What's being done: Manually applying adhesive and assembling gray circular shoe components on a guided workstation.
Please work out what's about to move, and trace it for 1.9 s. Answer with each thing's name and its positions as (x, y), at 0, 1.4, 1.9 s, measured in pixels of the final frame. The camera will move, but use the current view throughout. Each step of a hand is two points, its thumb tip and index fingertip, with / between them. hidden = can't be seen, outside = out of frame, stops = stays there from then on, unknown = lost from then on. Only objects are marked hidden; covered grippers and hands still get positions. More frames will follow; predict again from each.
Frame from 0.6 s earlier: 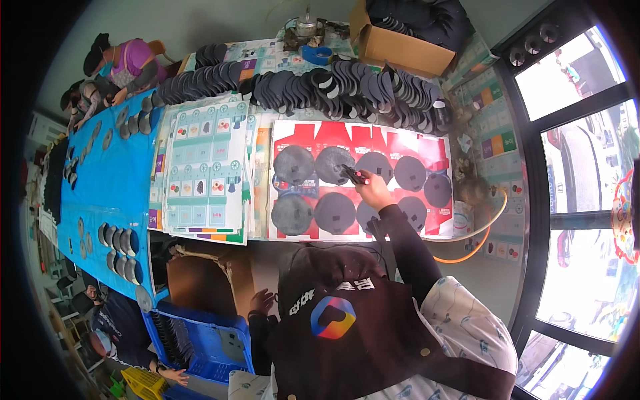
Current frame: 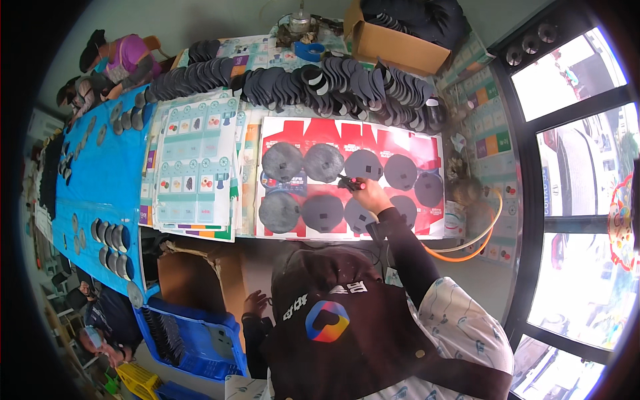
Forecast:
black adhesive spray gun: (351, 184) (352, 220) (345, 234)
left hand: (256, 295)/(262, 291) (270, 320)/(275, 317) (265, 309)/(270, 306)
right hand: (353, 187)/(352, 181) (357, 229)/(356, 222) (352, 238)/(347, 232)

